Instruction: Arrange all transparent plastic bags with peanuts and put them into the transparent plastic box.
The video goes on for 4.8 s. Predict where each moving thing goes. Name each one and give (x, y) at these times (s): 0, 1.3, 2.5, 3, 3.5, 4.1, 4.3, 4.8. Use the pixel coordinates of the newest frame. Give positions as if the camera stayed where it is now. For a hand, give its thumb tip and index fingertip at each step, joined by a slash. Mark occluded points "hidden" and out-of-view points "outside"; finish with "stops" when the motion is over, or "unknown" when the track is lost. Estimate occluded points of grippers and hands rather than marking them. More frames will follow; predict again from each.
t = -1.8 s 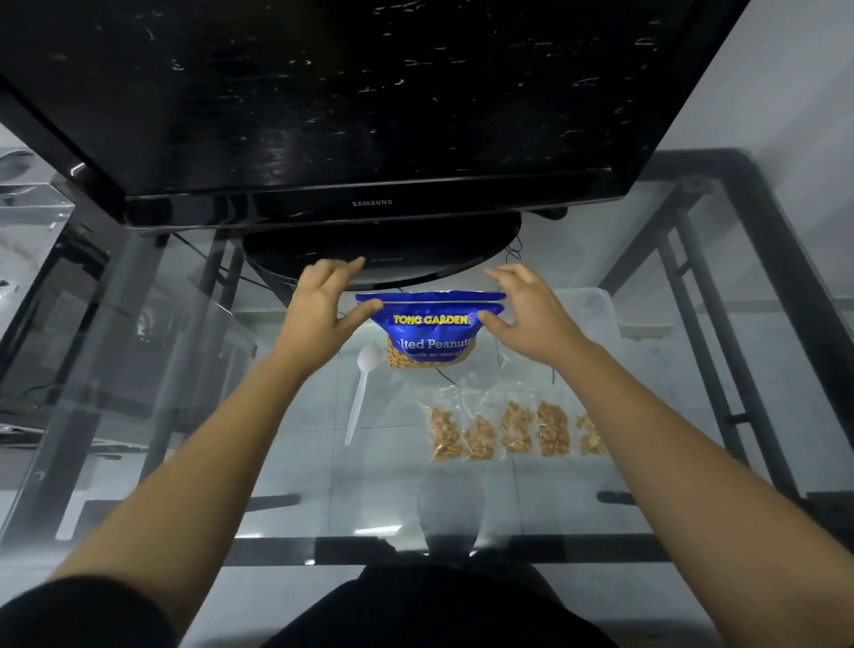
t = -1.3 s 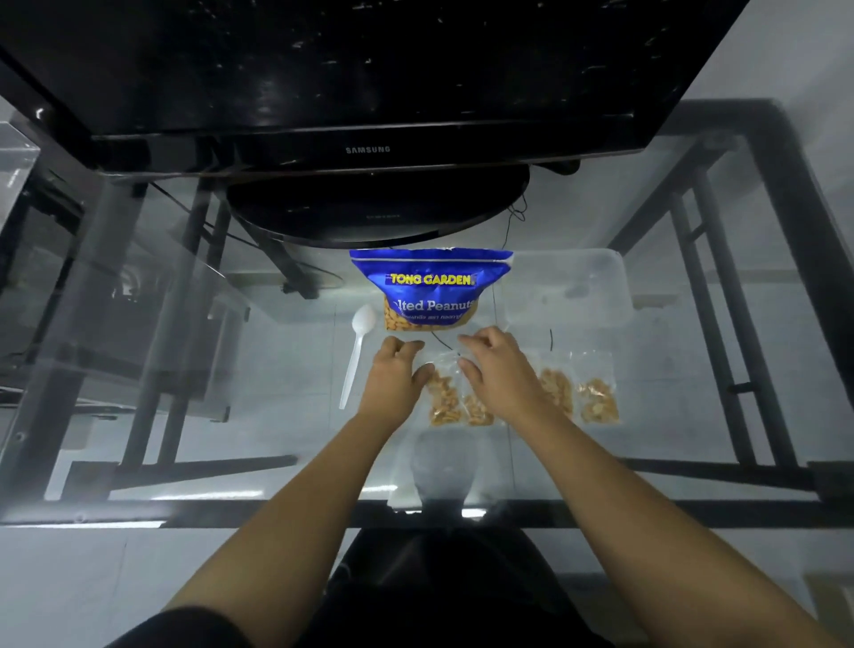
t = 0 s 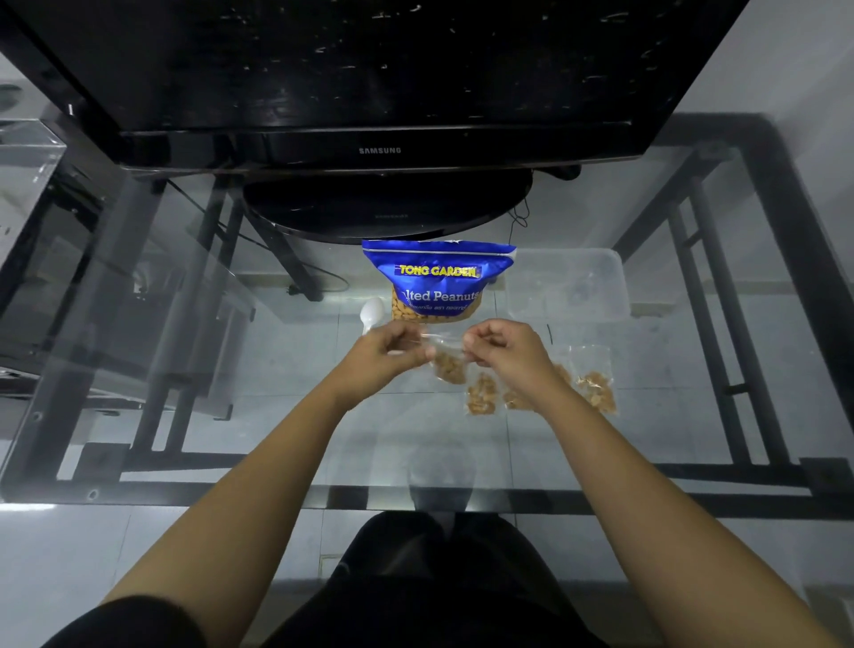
small clear bag of peanuts: (450, 362) (433, 396) stops
small clear bag of peanuts: (482, 390) (478, 383) (466, 402) (478, 414) stops
small clear bag of peanuts: (515, 397) (515, 397) (517, 378) (507, 389) (522, 396) (504, 393) (489, 402) (495, 408)
left hand: (432, 352)/(429, 344) (479, 353)/(477, 355) (455, 380)/(436, 361) (492, 357)/(493, 358) (510, 357)/(505, 362) (497, 379)/(491, 382) (489, 378)/(472, 373) (499, 365)/(474, 355)
right hand: (464, 337)/(460, 339) (496, 349)/(495, 354) (526, 372)/(527, 356) (515, 373)/(530, 351) (531, 353)/(528, 357) (544, 348)/(540, 344) (557, 367)/(567, 349) (560, 369)/(570, 347)

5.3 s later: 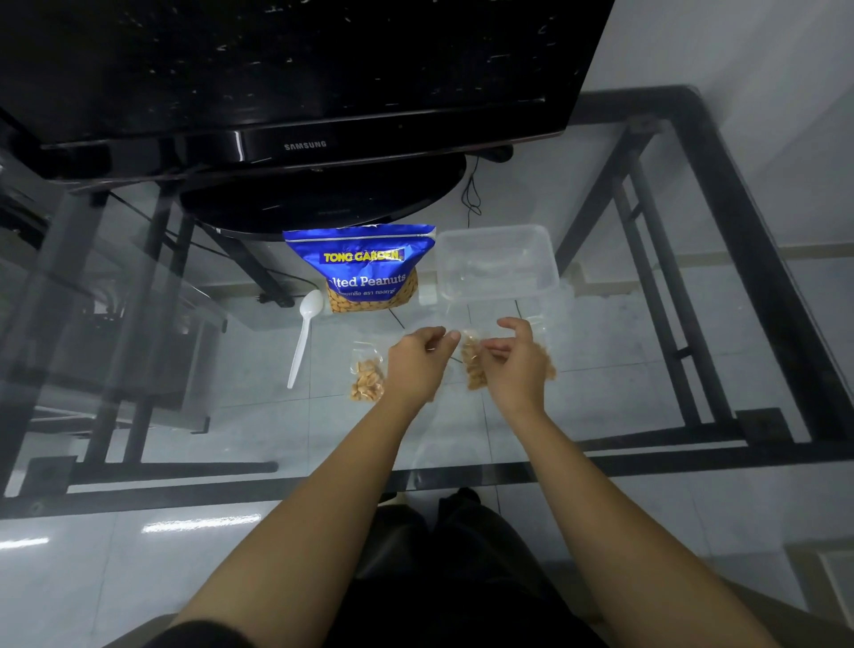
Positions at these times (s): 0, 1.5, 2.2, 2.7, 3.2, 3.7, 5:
small clear bag of peanuts: (474, 361) (452, 382) stops
small clear bag of peanuts: (548, 366) (451, 357) (483, 382) (474, 376) (475, 374) (476, 372) (477, 381)
left hand: (453, 331)/(445, 332) (457, 357)/(448, 348) (473, 344)/(457, 323) (473, 341)/(473, 340) (473, 335)/(466, 348) (474, 359)/(462, 348) (471, 288)/(432, 273)
right hand: (478, 343)/(496, 320) (497, 325)/(493, 316) (484, 367)/(489, 353) (492, 332)/(484, 338) (493, 328)/(483, 345) (501, 324)/(489, 328) (536, 284)/(560, 258)

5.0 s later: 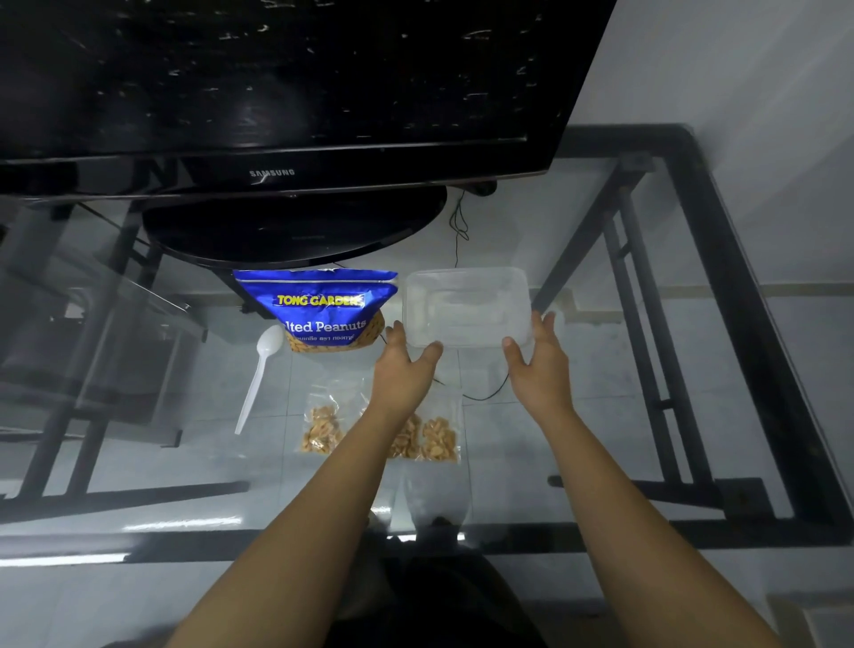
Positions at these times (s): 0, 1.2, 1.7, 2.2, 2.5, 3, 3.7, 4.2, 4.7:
small clear bag of peanuts: (320, 426) (320, 426) (320, 426) (320, 426) (320, 426) (320, 426) (320, 426) (321, 425) (405, 429)
small clear bag of peanuts: (352, 428) (352, 428) (352, 428) (352, 428) (352, 428) (352, 428) (355, 434) (358, 438) (441, 432)
small clear bag of peanuts: hidden (384, 432) (384, 432) (413, 422) (441, 419) (456, 331) (450, 321) (442, 325) (442, 325)
small clear bag of peanuts: (406, 434) (406, 434) (406, 434) (429, 433) (456, 428) (476, 331) (467, 322) stops
small clear bag of peanuts: (438, 437) (438, 437) (434, 434) (453, 434) (473, 431) (505, 330) (482, 324) (492, 326) (492, 326)
transparent plastic box lid: (467, 306) (589, 326) stops
left hand: (434, 339)/(397, 317) (406, 337)/(399, 336) (384, 437)/(349, 411) (413, 421)/(399, 395) (454, 419)/(435, 407) (462, 317)/(456, 319) (427, 311)/(422, 299) (311, 408)/(300, 398) (404, 435)/(388, 406)
right hand: (506, 337)/(534, 309) (593, 364)/(634, 349) (431, 445)/(437, 414) (448, 445)/(464, 407) (464, 445)/(475, 400) (491, 320)/(502, 292) (504, 322)/(499, 311) (364, 426)/(369, 397) (435, 435)/(439, 408)

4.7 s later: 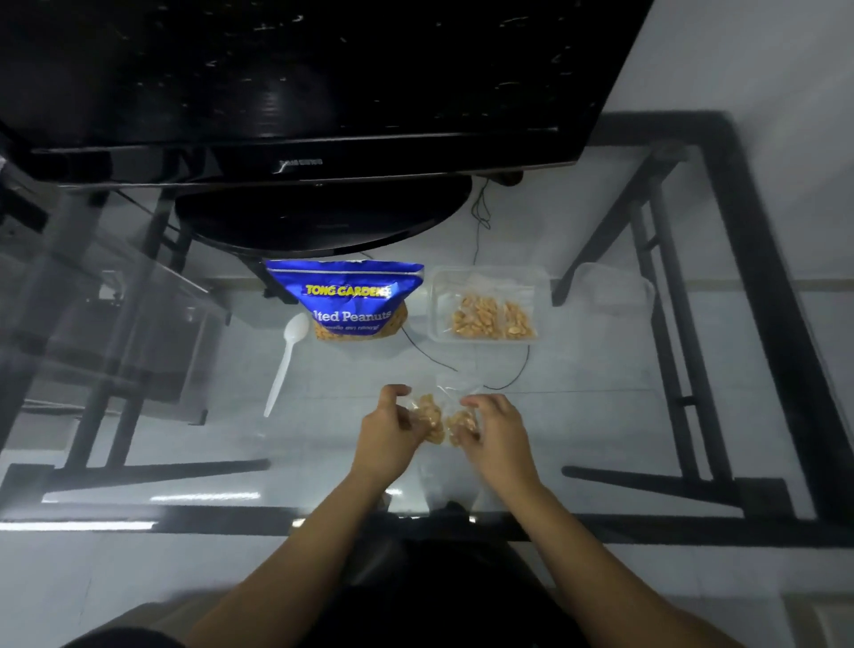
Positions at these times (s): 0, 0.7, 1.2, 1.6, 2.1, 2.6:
small clear bag of peanuts: (427, 417) (478, 314) stops
small clear bag of peanuts: (460, 421) (505, 318) (514, 319) stops
transparent plastic box lid: (610, 316) (610, 316) (606, 316) (622, 265) (502, 299) (493, 305)
left hand: (426, 423)/(410, 394) (461, 313)/(457, 305) (452, 325)/(442, 308) (453, 320)/(438, 298) (448, 311)/(439, 291) (435, 316)/(431, 297)
right hand: (456, 425)/(460, 398) (519, 321)/(515, 296) (575, 357)/(625, 348) (667, 296)/(717, 283) (566, 284)/(568, 260) (553, 292)/(562, 271)

